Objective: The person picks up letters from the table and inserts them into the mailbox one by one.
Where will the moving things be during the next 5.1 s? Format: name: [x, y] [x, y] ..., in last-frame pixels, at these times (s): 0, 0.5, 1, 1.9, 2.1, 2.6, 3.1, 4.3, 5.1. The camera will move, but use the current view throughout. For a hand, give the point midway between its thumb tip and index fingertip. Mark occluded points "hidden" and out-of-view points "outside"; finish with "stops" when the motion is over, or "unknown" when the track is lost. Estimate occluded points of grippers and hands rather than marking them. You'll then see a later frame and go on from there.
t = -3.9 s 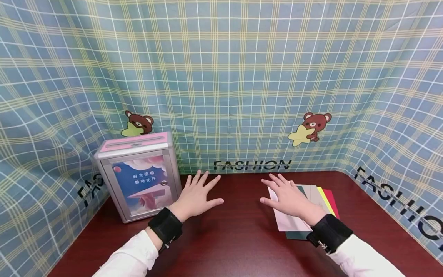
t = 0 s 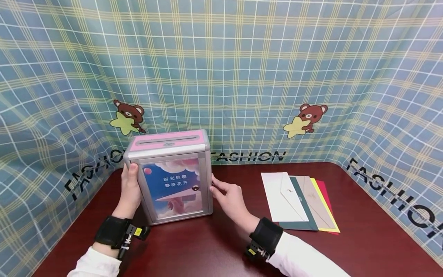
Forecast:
pink and silver mailbox: [172, 177] [190, 177] [206, 175] [227, 174] stops
pink envelope: [284, 196] [284, 196] [284, 196] [284, 196] [284, 196] [284, 196] [282, 195] [293, 185] [290, 173]
left hand: [138, 160] [157, 158] [174, 154] [194, 152] [195, 152] [195, 152] [197, 152] [197, 151] [192, 141]
right hand: [210, 183] [228, 184] [242, 184] [262, 186] [264, 185] [294, 194] [290, 196] [300, 190] [299, 170]

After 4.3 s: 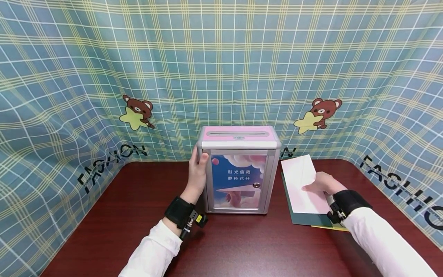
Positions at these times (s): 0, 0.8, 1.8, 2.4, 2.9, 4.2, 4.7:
pink envelope: [305, 185] [304, 172] [310, 85] [271, 67] [239, 84] [243, 105] [237, 117]
left hand: [205, 147] [200, 137] [205, 133] [205, 132] [204, 132] [207, 109] [219, 77]
right hand: [310, 188] [310, 167] [324, 92] [283, 73] [252, 88] [252, 113] [250, 117]

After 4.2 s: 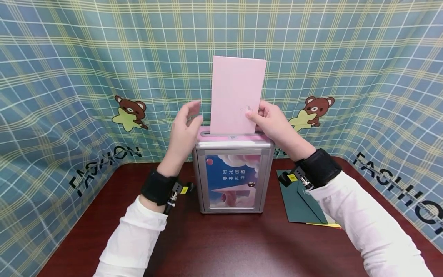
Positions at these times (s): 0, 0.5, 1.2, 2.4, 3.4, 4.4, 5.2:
pink envelope: [236, 104] [230, 116] [232, 124] hidden hidden hidden hidden
dark green envelope: [300, 196] [300, 196] [300, 196] [300, 196] [301, 196] [299, 190] [296, 166]
left hand: [201, 108] [211, 76] [221, 105] [203, 130] [201, 133] stops
right hand: [246, 111] [244, 115] [248, 104] [279, 133] [298, 188] [303, 172] [307, 154]

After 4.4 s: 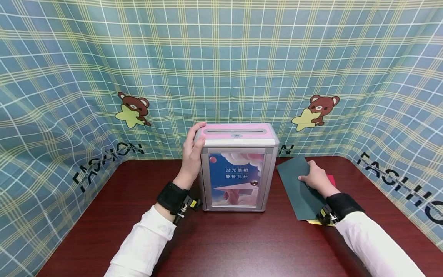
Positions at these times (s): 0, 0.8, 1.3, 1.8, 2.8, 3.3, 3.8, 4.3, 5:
dark green envelope: [302, 189] [301, 165] [307, 145] [312, 113] [280, 74] [242, 78] [235, 97] [240, 112] [237, 118]
left hand: [205, 131] [204, 131] [205, 131] [205, 130] [205, 130] [204, 130] [204, 130] [206, 127] [225, 90]
right hand: [306, 170] [311, 153] [318, 134] [323, 99] [291, 59] [251, 65] [243, 83] [249, 102] [247, 114]

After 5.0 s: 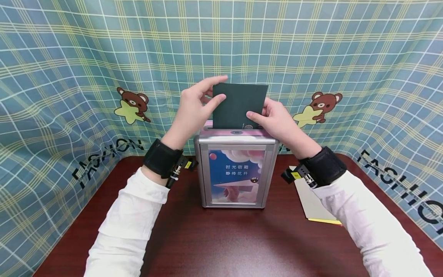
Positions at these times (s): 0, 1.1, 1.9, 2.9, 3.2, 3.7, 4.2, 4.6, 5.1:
beige envelope: [314, 195] [314, 195] [314, 195] [315, 194] [315, 194] [315, 191] [312, 188] [313, 185] [306, 168]
left hand: [226, 86] [222, 129] [216, 128] stops
right hand: [248, 110] [257, 126] [305, 141] [312, 186] [317, 186] [318, 187] [318, 180] [318, 174] [315, 159]

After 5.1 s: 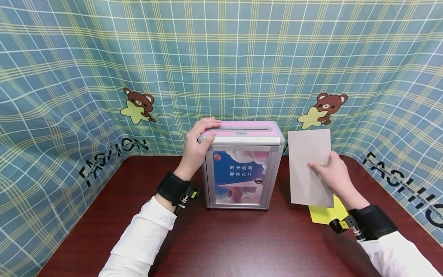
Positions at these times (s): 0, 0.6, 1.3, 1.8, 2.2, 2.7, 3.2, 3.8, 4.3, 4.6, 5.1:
beige envelope: [311, 168] [318, 143] [332, 94] [319, 68] [286, 68] [252, 72] [246, 95] [245, 110] [242, 113] [242, 118] hidden
left hand: [218, 129] [212, 126] [212, 127] [212, 127] [212, 126] [213, 126] [213, 125] [222, 84] [227, 90] [226, 103] [223, 121]
right hand: [319, 160] [331, 137] [340, 84] [324, 61] [292, 62] [262, 64] [255, 88] [253, 111] [256, 97] [256, 100] [255, 123]

